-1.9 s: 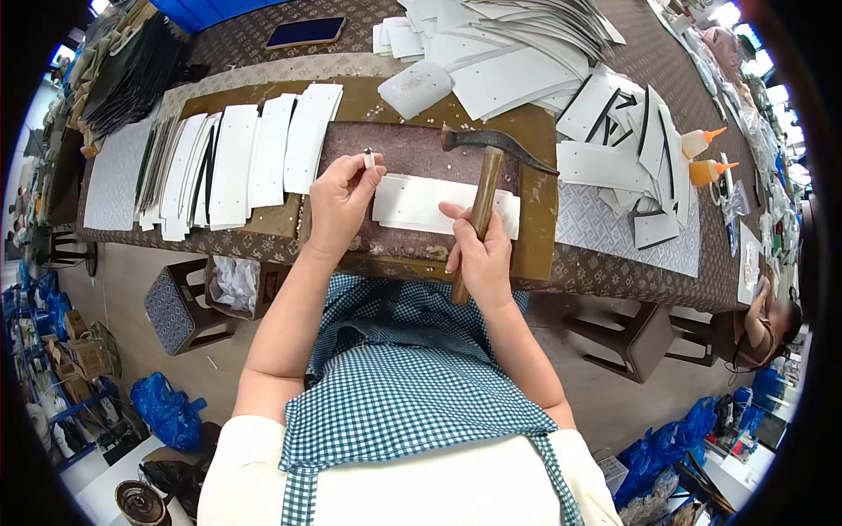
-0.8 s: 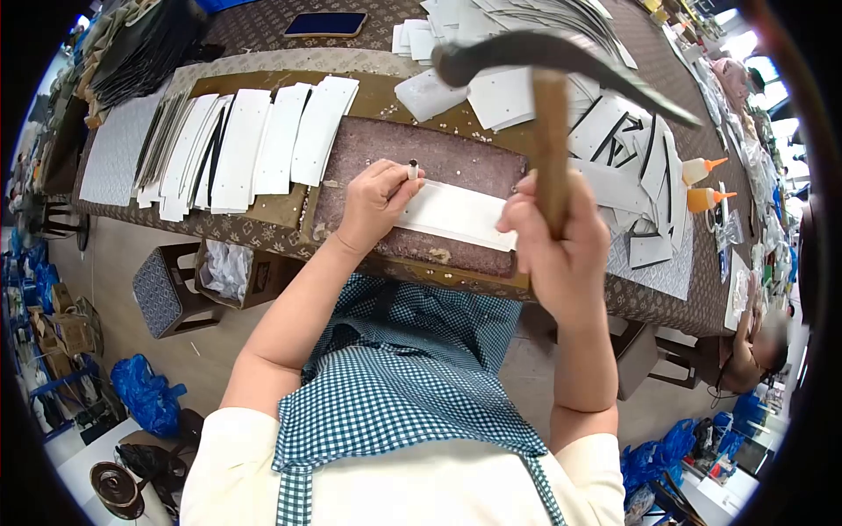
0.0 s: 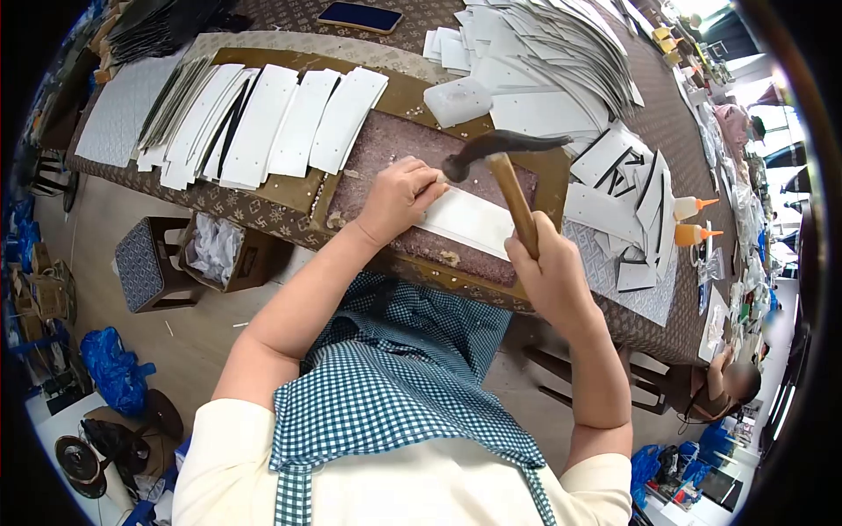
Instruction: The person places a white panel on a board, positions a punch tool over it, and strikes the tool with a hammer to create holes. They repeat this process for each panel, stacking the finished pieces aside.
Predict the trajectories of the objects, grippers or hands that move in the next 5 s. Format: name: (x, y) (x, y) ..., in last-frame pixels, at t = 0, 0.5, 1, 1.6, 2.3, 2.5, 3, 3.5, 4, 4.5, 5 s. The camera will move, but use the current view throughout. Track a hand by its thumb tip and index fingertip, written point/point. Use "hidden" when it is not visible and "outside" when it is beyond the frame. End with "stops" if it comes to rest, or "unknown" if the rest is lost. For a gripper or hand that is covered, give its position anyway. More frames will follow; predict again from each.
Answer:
wooden-handled hammer: (508, 188) (505, 200) (502, 201) (503, 202) (553, 184) (741, 251) (560, 245) (556, 251) (556, 255) (558, 255) (663, 239)
small white-wrapped punch tool: (441, 178) (442, 162) (412, 187) (420, 192) (435, 196) (434, 196) (430, 198) (412, 204) (448, 204) (513, 204) (523, 210)
left hand: (440, 189)/(436, 181) (444, 180)/(438, 174) (422, 198)/(419, 190) (430, 206)/(427, 197) (435, 209)/(430, 203) (436, 209)/(428, 203) (431, 210)/(436, 199) (428, 212)/(422, 209) (459, 215)/(458, 208) (517, 219)/(518, 211) (523, 225)/(522, 217)
right hand: (510, 242)/(522, 241) (479, 219)/(475, 224) (479, 220)/(476, 226) (478, 220)/(476, 226) (534, 256)/(548, 247) (627, 255)/(617, 256) (539, 258)/(535, 259) (534, 263)/(530, 262) (531, 266)/(527, 261) (533, 267)/(527, 260) (625, 271)/(626, 268)

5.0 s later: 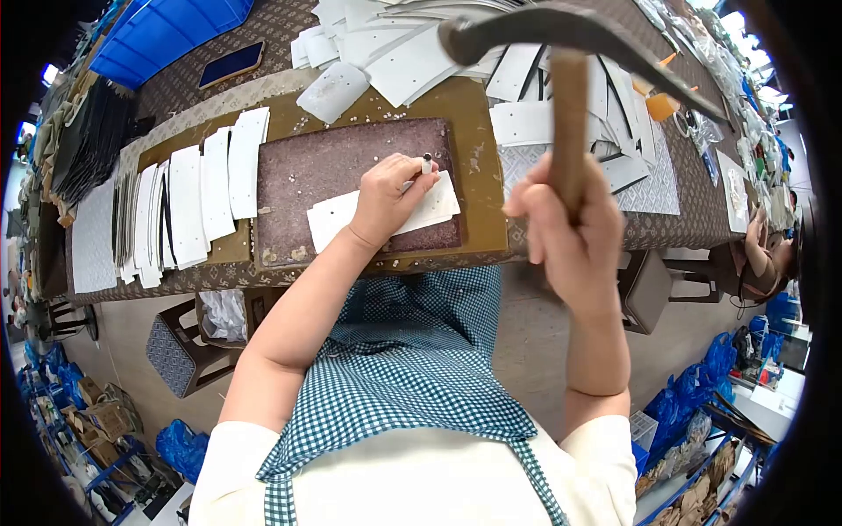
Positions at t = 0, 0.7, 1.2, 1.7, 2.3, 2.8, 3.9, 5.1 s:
wooden-handled hammer: (568, 116) (525, 120) (493, 189) (487, 191) (486, 191) (524, 193) (489, 181) (492, 129)
small white-wrapped punch tool: (426, 164) (429, 165) (429, 165) (423, 183) (429, 192) (441, 193) (429, 197) (424, 165)
left hand: (434, 179)/(430, 171) (432, 181)/(427, 174) (432, 180)/(429, 170) (429, 199)/(430, 191) (434, 205)/(435, 195) (441, 206)/(434, 200) (435, 207)/(425, 199) (430, 178)/(427, 171)
right hand: (527, 184)/(536, 178) (510, 197)/(529, 190) (469, 208)/(467, 215) (463, 215)/(464, 218) (461, 215)/(464, 217) (520, 253)/(539, 238) (465, 202)/(464, 210) (487, 194)/(501, 191)

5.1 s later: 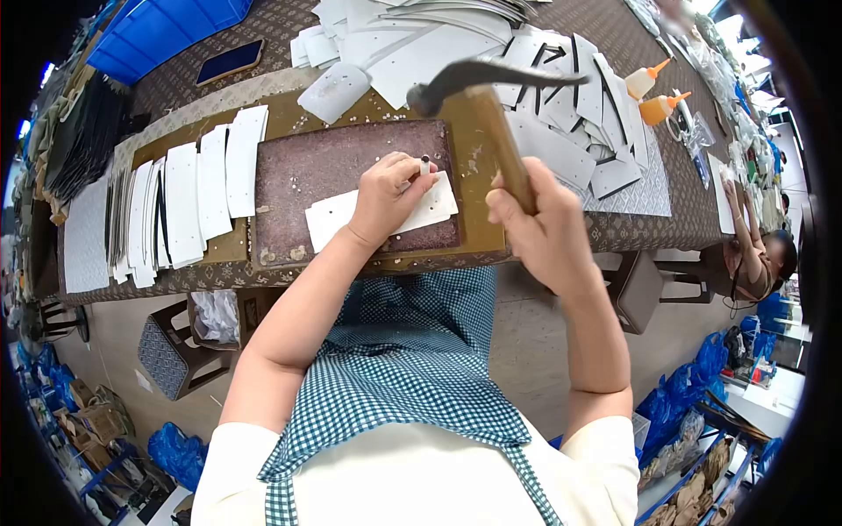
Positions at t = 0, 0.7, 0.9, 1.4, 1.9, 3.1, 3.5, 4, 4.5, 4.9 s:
wooden-handled hammer: (497, 131) (496, 165) (478, 179) (489, 180) (518, 188) (502, 186) (493, 186) (498, 183) stops
small white-wrapped punch tool: (425, 166) (429, 167) (423, 169) hidden hidden (364, 157) (362, 185) (360, 223) (359, 260) (363, 282)
thin stack of white panels: (387, 212) (387, 212) (387, 212) (391, 206) (383, 211) (546, 149) stops
thin stack of white panels: (182, 204) (182, 204) (182, 204) (182, 204) (182, 204) (182, 204) (181, 196) (174, 171) (401, 248) (408, 274)
left hand: (431, 178)/(428, 171) (434, 179)/(434, 172) (430, 177)/(422, 173) (362, 237)/(341, 200) (360, 234)/(345, 196) (385, 154)/(384, 144) (198, 212)/(166, 206) (171, 196)/(155, 191) (354, 251)/(353, 242) (360, 281)/(359, 270)
right hand: (491, 194)/(504, 191) (476, 194)/(474, 201) (454, 199)/(450, 204) (469, 200)/(464, 204) (497, 206)/(491, 209) (483, 205)/(480, 213) stops

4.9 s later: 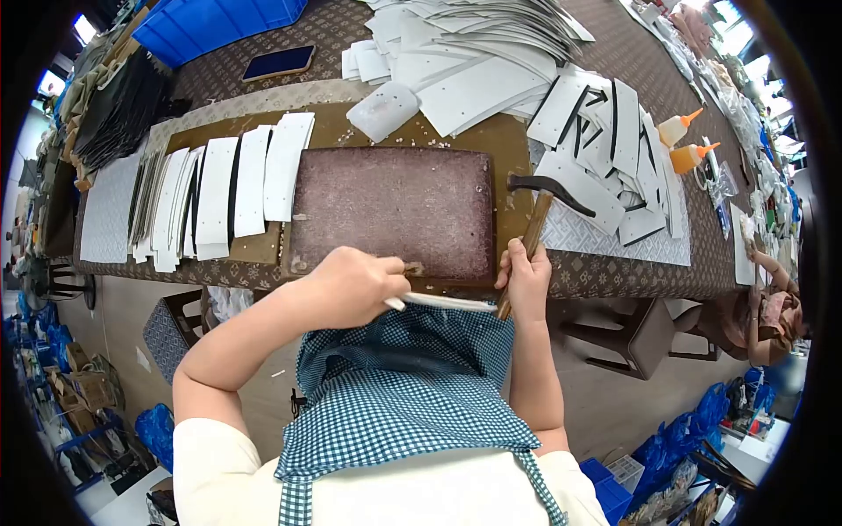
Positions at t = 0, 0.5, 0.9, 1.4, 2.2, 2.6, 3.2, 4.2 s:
wooden-handled hammer: (535, 224) (537, 225) (535, 215) (452, 191) (443, 134) (414, 169) (441, 170) (446, 187)
small white-wrapped punch tool: (395, 304) (422, 197) (360, 161) (339, 180) (370, 177) (373, 182) (372, 179) (349, 206)
thin stack of white panels: (438, 301) (426, 219) stops
left hand: (392, 303)/(392, 292) (408, 212)/(406, 200) (374, 166)/(381, 155) (349, 185)/(347, 174) (375, 189)/(374, 184) (377, 192)/(372, 186) (380, 192)/(375, 185) (355, 211)/(357, 202)
right hand: (514, 238)/(511, 244) (515, 238)/(511, 244) (504, 238)/(504, 240) (432, 220)/(432, 226) (431, 204)/(442, 198) (437, 224)/(458, 215) (434, 222)/(442, 222) (426, 219)/(426, 221)

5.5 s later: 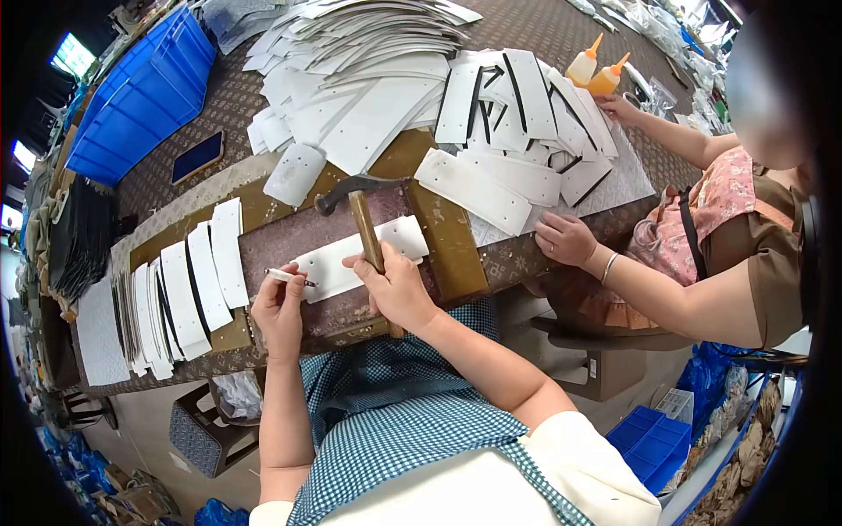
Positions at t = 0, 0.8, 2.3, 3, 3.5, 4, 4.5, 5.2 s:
wooden-handled hammer: (364, 226) (364, 227) (366, 230) (366, 228) (366, 230) (220, 144) (182, 155) (389, 231)
small white-wrapped punch tool: (287, 276) (279, 285) (268, 295) (292, 277) (296, 274) (301, 273) stops
left hand: (296, 277)/(293, 266) (292, 284)/(292, 276) (281, 294)/(279, 285) (306, 280)/(301, 269) (309, 278)/(307, 273) (310, 279)/(304, 280) (311, 279)/(304, 281) (313, 282)/(310, 265)
right hand: (357, 262)/(359, 266) (356, 262)/(358, 265) (355, 261)/(357, 266) (355, 260)/(360, 263) (355, 261)/(360, 264) (269, 284)/(274, 260) (261, 308)/(273, 276) (377, 265)/(372, 259)

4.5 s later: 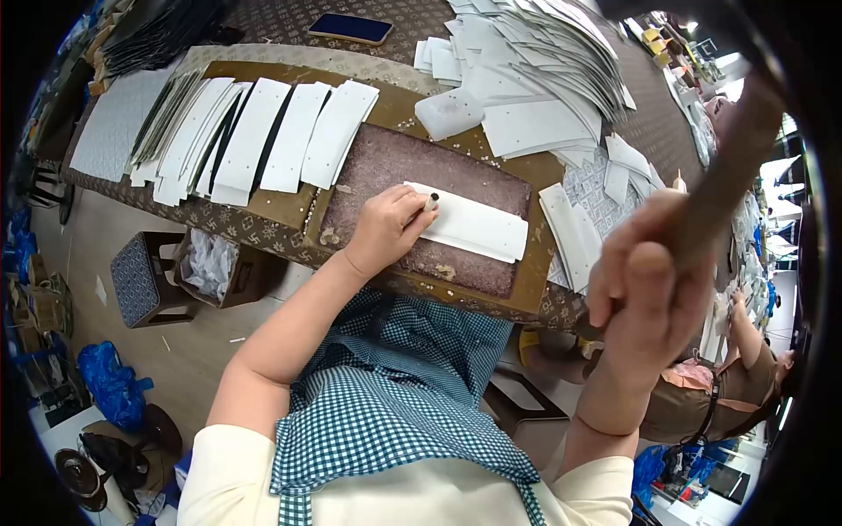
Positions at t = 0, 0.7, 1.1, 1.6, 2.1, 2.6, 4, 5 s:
wooden-handled hammer: (730, 164) (523, 223) (517, 220) (555, 247) (552, 245) (672, 250) (552, 249) (665, 257)
small white-wrapped punch tool: (432, 201) (427, 204) (409, 181) (519, 201) (522, 203) (529, 211) (509, 199) (523, 235)
left hand: (431, 212)/(424, 209) (431, 216)/(440, 200) (423, 185)/(414, 186) (523, 217)/(522, 209) (522, 219)/(522, 211) (526, 223)/(522, 216) (516, 212)/(511, 207) (518, 244)/(519, 239)
right hand: (620, 239)/(613, 220) (499, 242)/(492, 234) (498, 241)/(489, 236) (534, 260)/(528, 254) (532, 260)/(526, 256) (623, 275)/(631, 272) (531, 262)/(526, 259) (625, 293)/(626, 289)

